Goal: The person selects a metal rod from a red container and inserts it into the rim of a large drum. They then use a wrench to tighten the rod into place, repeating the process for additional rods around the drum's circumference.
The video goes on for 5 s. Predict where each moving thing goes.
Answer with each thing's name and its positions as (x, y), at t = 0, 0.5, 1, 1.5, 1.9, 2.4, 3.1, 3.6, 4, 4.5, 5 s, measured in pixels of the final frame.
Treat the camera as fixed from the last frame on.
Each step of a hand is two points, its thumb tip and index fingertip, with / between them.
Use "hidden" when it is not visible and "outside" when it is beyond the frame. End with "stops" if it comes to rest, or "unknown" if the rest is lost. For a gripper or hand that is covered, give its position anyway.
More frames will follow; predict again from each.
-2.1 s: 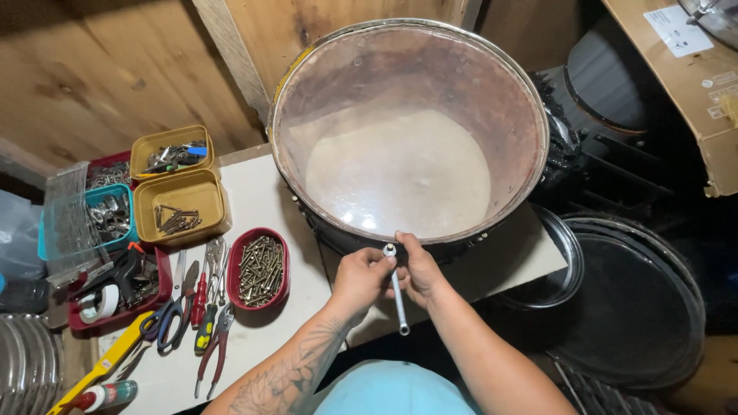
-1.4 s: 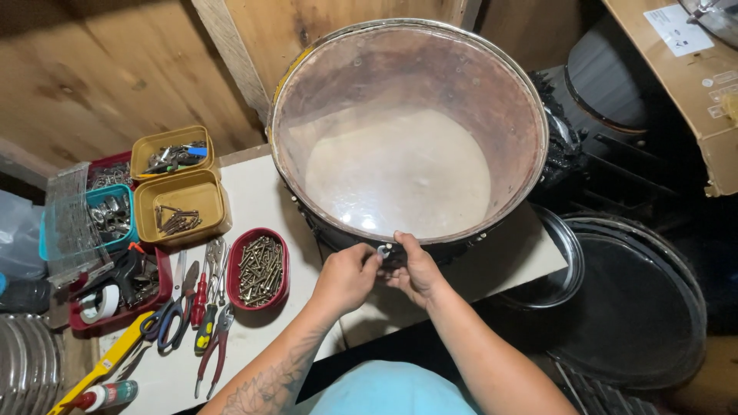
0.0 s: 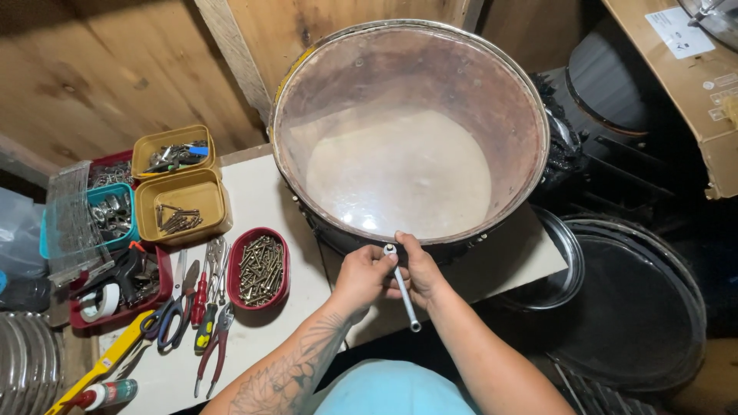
silver L-shaped socket wrench: (402, 289) (381, 250) (396, 289) (380, 249) (386, 293) (403, 288) (369, 263) (388, 254) (400, 288) (380, 255) (404, 289)
left hand: (395, 256)/(393, 261) (379, 252)/(379, 252) (394, 256)/(393, 262) (377, 251)/(374, 255) (399, 265)/(396, 268) (397, 253)/(395, 260) (378, 266)/(372, 263) (384, 257)/(387, 256) (396, 255)/(392, 258) (381, 258)/(378, 254) (399, 255)/(393, 261)

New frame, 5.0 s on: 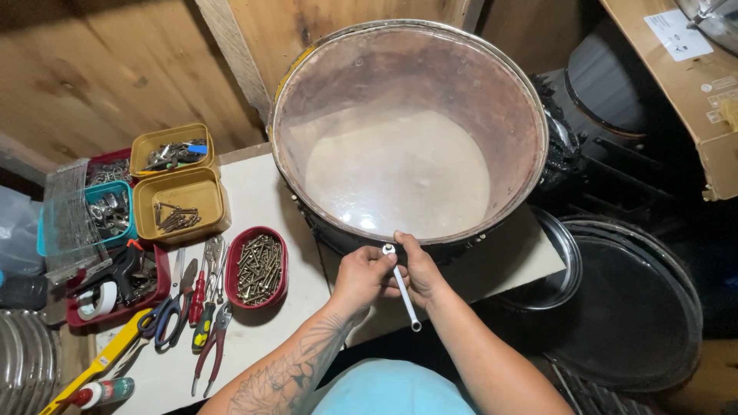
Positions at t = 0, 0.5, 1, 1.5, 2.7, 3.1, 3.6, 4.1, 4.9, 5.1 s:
silver L-shaped socket wrench: (402, 288) (383, 249) (372, 256) (379, 251) (360, 263) (352, 272) (359, 248) (361, 247) (338, 295) (361, 280)
left hand: (398, 255)/(392, 260) (379, 251)/(379, 252) (387, 257)/(376, 256) (393, 248)/(381, 257) (378, 262)/(366, 257) (360, 282)/(350, 271) (365, 241)/(359, 232) (358, 240)/(358, 233) (346, 295)/(341, 289) (363, 284)/(364, 280)
right hand: (396, 233)/(392, 257) (392, 231)/(385, 248) (394, 227)/(380, 256) (386, 223)/(382, 236) (394, 229)/(382, 254) (396, 228)/(387, 253) (390, 262)/(398, 238) (397, 256)/(399, 244) (415, 242)/(398, 260) (411, 220)/(381, 252)

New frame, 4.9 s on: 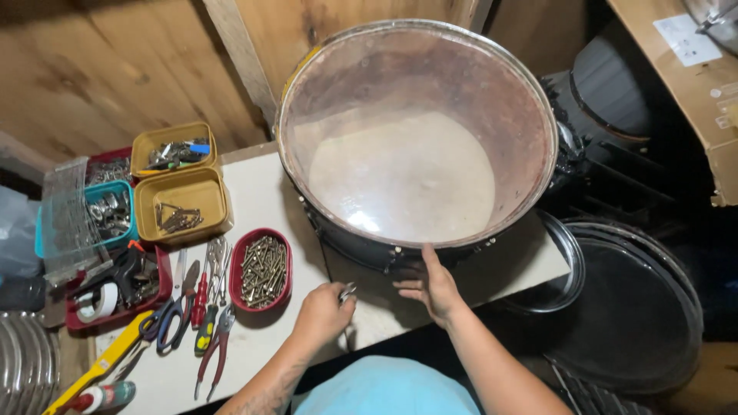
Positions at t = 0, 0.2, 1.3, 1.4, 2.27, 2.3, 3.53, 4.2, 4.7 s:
silver L-shaped socket wrench: (346, 295) (370, 280) (425, 284) (427, 283) (385, 255) (388, 258) (409, 290) (391, 275) (413, 288)
left hand: (354, 295)/(349, 288) (373, 284)/(373, 280) (411, 255)/(409, 260) (410, 255)/(409, 260) (384, 262)/(381, 258) (388, 265)/(386, 261) (409, 259)/(406, 261) (400, 264)/(396, 264) (408, 254)/(406, 258)
right hand: (426, 242)/(407, 260) (424, 220)/(391, 252) (410, 236)/(401, 256) (409, 235)/(401, 254) (410, 231)/(390, 253) (410, 230)/(391, 252) (411, 236)/(395, 259) (410, 231)/(389, 256) (410, 231)/(397, 257)

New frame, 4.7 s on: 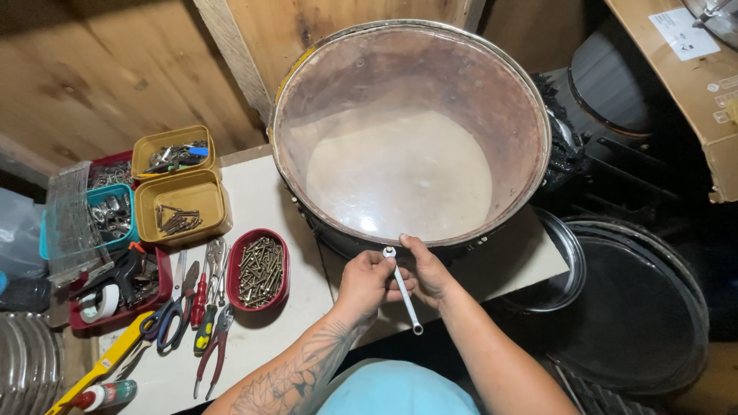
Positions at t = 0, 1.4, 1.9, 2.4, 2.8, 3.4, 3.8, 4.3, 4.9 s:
silver L-shaped socket wrench: (402, 290) (380, 251) (401, 290) (373, 277) (382, 250) (400, 291) (376, 251) (399, 293) (381, 252)
left hand: (397, 257)/(396, 261) (379, 256)/(377, 253) (398, 257)/(396, 260) (380, 258)/(379, 257) (380, 256)/(378, 253) (399, 257)/(397, 260) (374, 255)/(372, 256) (400, 259)/(399, 262) (381, 254)/(379, 256)

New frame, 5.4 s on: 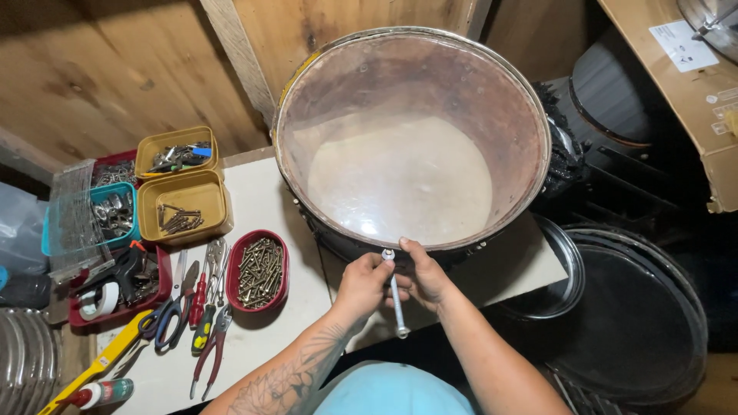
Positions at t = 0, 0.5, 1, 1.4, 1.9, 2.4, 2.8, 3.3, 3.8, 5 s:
silver L-shaped socket wrench: (395, 295) (377, 256) (395, 295) (381, 254) (369, 266) (376, 267) (381, 274) (387, 285) (385, 282) (391, 285)
left hand: (396, 262)/(396, 267) (373, 257)/(373, 260) (403, 266)/(402, 268) (378, 257)/(376, 260) (375, 277)/(376, 270) (389, 264)/(381, 261) stops

